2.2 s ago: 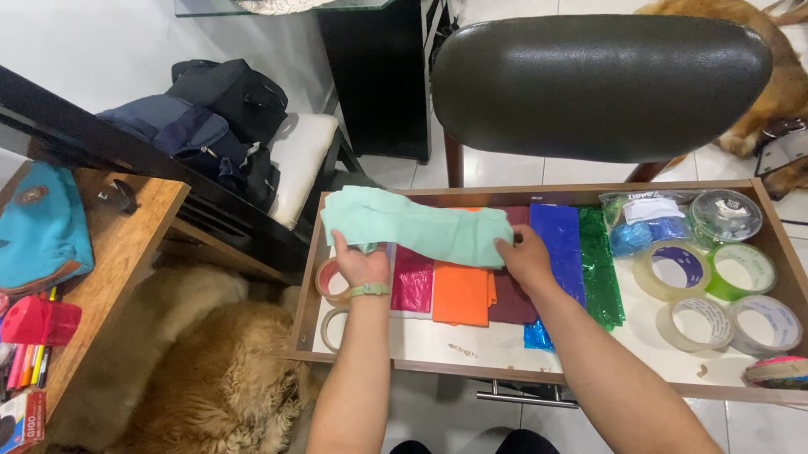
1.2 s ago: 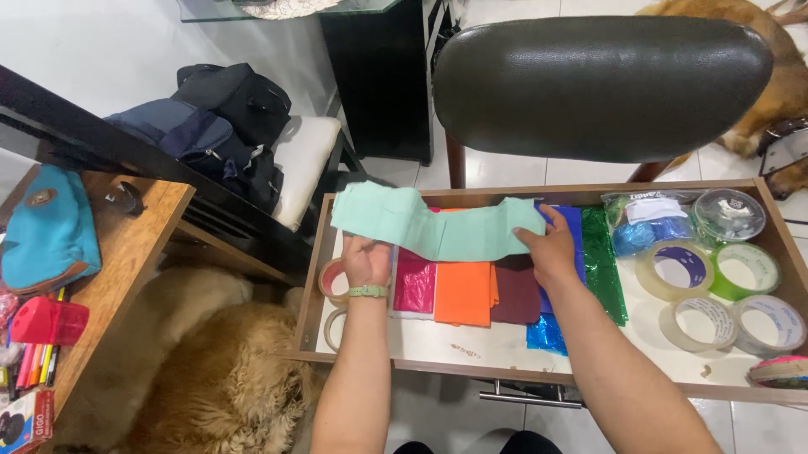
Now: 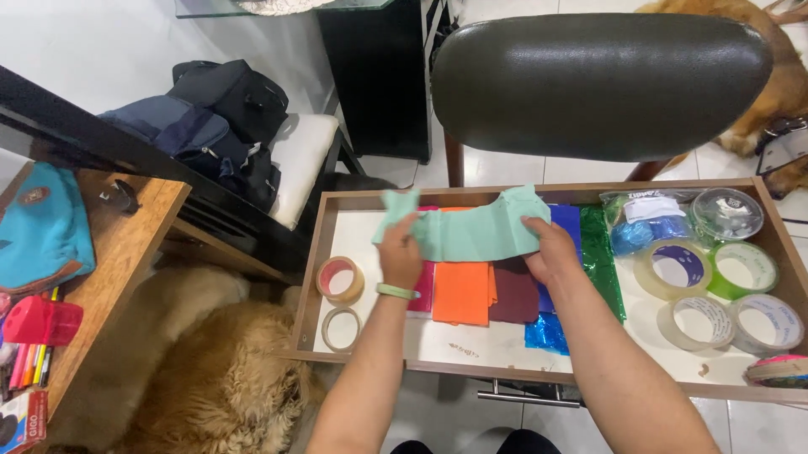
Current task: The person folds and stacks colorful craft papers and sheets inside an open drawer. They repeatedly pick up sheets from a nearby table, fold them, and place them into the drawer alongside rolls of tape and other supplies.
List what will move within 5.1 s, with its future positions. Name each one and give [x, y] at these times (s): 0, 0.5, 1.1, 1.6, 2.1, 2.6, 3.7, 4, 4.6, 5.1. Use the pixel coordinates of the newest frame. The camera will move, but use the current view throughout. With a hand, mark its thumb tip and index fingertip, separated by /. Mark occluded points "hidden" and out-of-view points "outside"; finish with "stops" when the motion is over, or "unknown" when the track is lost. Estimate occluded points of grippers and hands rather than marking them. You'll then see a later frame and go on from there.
mint green crepe paper: [465, 231] [460, 233] [479, 233] [477, 234] [482, 232] [489, 225] [457, 226] [480, 243] [509, 236] [506, 236]
left hand: [408, 240]/[416, 218] [490, 264]/[497, 225] [424, 241]/[408, 231] [419, 235]/[414, 236] [443, 236]/[438, 226] [455, 234]/[441, 209] [457, 235]/[450, 219] [485, 259]/[479, 239] [490, 273]/[492, 250] [498, 300]/[495, 260]
right hand: [521, 219]/[527, 213] [511, 210]/[499, 210] [535, 214]/[545, 219] [509, 232]/[554, 206] [500, 225]/[515, 221] [504, 222]/[505, 214] [505, 224]/[496, 211] [484, 234]/[483, 221] [524, 234]/[539, 224] [527, 242]/[525, 229]

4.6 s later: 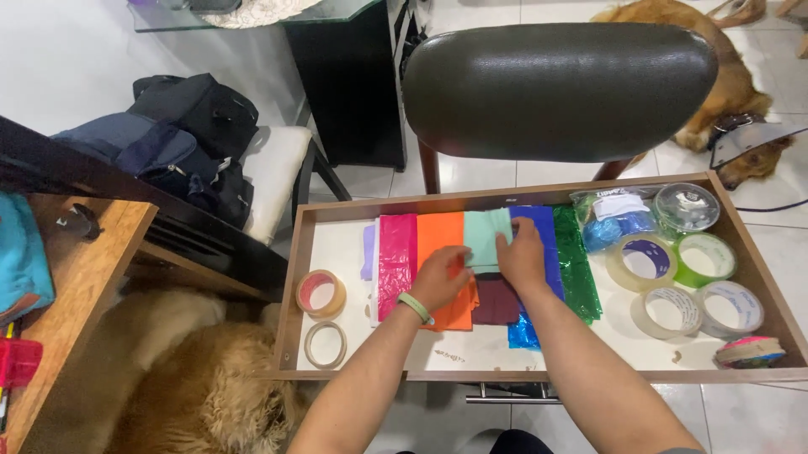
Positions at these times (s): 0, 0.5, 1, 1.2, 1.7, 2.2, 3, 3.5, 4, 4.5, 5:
mint green crepe paper: [486, 237] [483, 237] [484, 234] [486, 234] [484, 228] [496, 255] [494, 240] [489, 240] [488, 241] [488, 242] [489, 253]
left hand: [469, 275]/[470, 251] [479, 301]/[474, 261] [478, 280]/[476, 248] [476, 272]/[483, 253] [487, 252]/[479, 236] [472, 243]/[444, 219] [475, 253]/[468, 223] [471, 247]/[452, 228] [406, 238]/[379, 225] [433, 238]/[406, 215] [299, 257]/[268, 219]
right hand: [500, 234]/[514, 223] [504, 241]/[501, 229] [502, 228]/[510, 213] [500, 228]/[504, 214] [503, 218]/[514, 206] [523, 233]/[520, 206] [495, 235]/[503, 212] [476, 246]/[490, 222] [472, 244]/[486, 219] [483, 240]/[495, 216] [400, 226]/[418, 183]

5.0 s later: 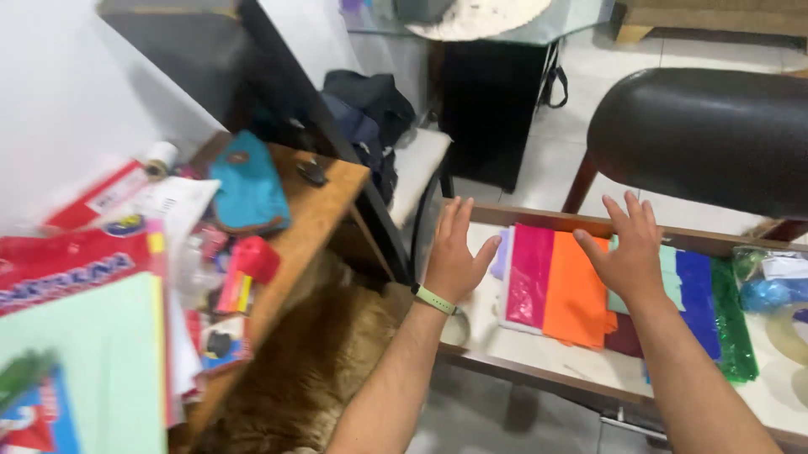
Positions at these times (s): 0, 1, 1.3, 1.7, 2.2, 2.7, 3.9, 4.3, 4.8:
long packet of green craft sticks: [18, 376] [18, 376] [18, 376] [18, 376] [18, 376] [18, 376] [31, 423] outside outside
left hand: [498, 238]/[471, 201] [641, 298]/[576, 232] [675, 348]/[496, 213] unknown
right hand: [580, 234]/[603, 199] [709, 314]/[769, 266] [686, 335]/[781, 217] unknown

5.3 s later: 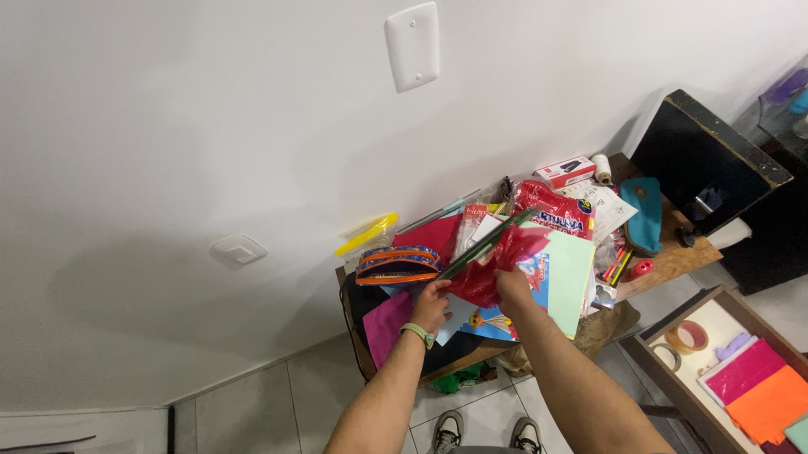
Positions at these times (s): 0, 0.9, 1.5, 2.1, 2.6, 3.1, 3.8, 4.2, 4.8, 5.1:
red cellophane sheet: [496, 266] [516, 247] [493, 232] [488, 226] [485, 252] [515, 241] [501, 217] [517, 203] [519, 222] [512, 202]
long packet of green craft sticks: [485, 246] [475, 237] hidden hidden hidden hidden outside stops
left hand: [447, 306]/[449, 280] [486, 312]/[480, 284] [478, 251]/[478, 262] [469, 266]/[454, 236] [442, 264]/[445, 255] [483, 245]/[485, 218] [490, 215]/[493, 190] [451, 219]/[456, 202] [465, 249]/[427, 176] [449, 226]/[412, 178]
right hand: [491, 269]/[496, 263] [517, 268]/[521, 256] [550, 223]/[541, 229] [526, 255]/[534, 234] [540, 264]/[537, 239] [581, 211]/[563, 216] [566, 181]/[521, 198] [563, 224]/[565, 198] [581, 228]/[571, 209] [590, 211]/[572, 214]

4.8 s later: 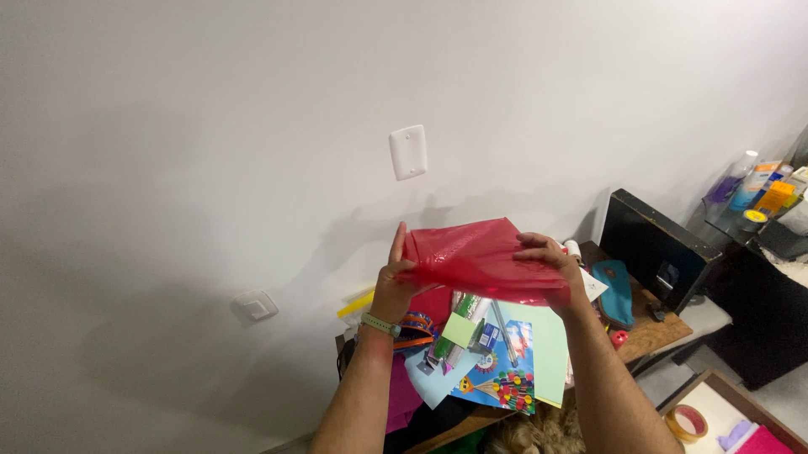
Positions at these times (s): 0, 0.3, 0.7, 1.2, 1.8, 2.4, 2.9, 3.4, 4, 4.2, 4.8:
red cellophane sheet: [477, 262] [470, 245] [481, 273] [481, 283] [478, 294] [471, 298] [469, 300] [469, 295] [463, 298] [468, 301] [492, 313]
left hand: [435, 277]/[408, 225] [422, 257]/[398, 227] [454, 296]/[429, 234] [429, 302]/[411, 234] [453, 280]/[435, 262] [426, 274]/[423, 249] [426, 259]/[426, 228] [439, 253]/[444, 251] [426, 235]/[430, 235] [450, 253]/[445, 222] [440, 270]/[442, 253]
right hand: [523, 267]/[514, 253] [523, 251]/[514, 255] [520, 279]/[519, 261] [520, 280]/[522, 247] [507, 284]/[513, 265] [533, 261]/[526, 245] [529, 282]/[525, 251] [530, 291]/[519, 275] [533, 283]/[521, 276] [534, 285]/[523, 278] [537, 271]/[543, 240]

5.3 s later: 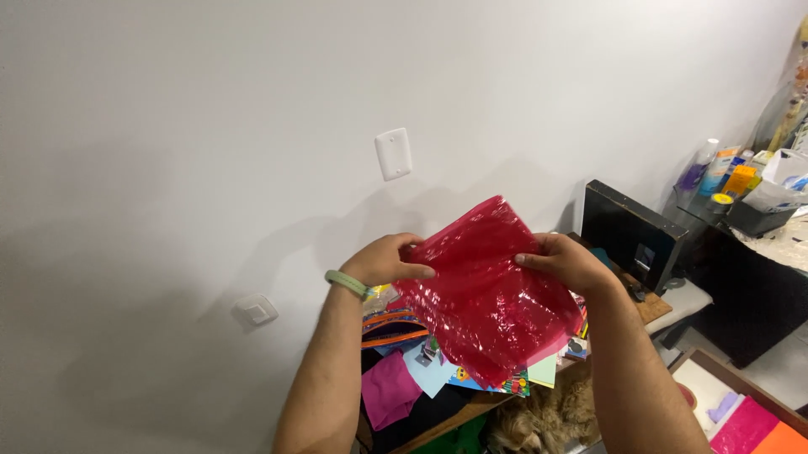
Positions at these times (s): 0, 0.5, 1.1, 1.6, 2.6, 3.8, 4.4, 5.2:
red cellophane sheet: [487, 290] [489, 253] [487, 253] [482, 284] [486, 246] [502, 251] [466, 206] [478, 253]
left hand: [439, 281]/[430, 248] [442, 253]/[438, 244] [452, 275]/[441, 244] [451, 245]/[435, 204] [459, 245]/[453, 232] [451, 276]/[460, 224] [439, 217]/[429, 208] [467, 216]/[472, 213]
right hand: [511, 262]/[505, 258] [584, 234]/[527, 254] [524, 263]/[523, 253] [514, 280]/[507, 268] [525, 221]/[512, 231] [536, 237]/[532, 225] [571, 209]/[528, 228] [502, 209]/[488, 220]

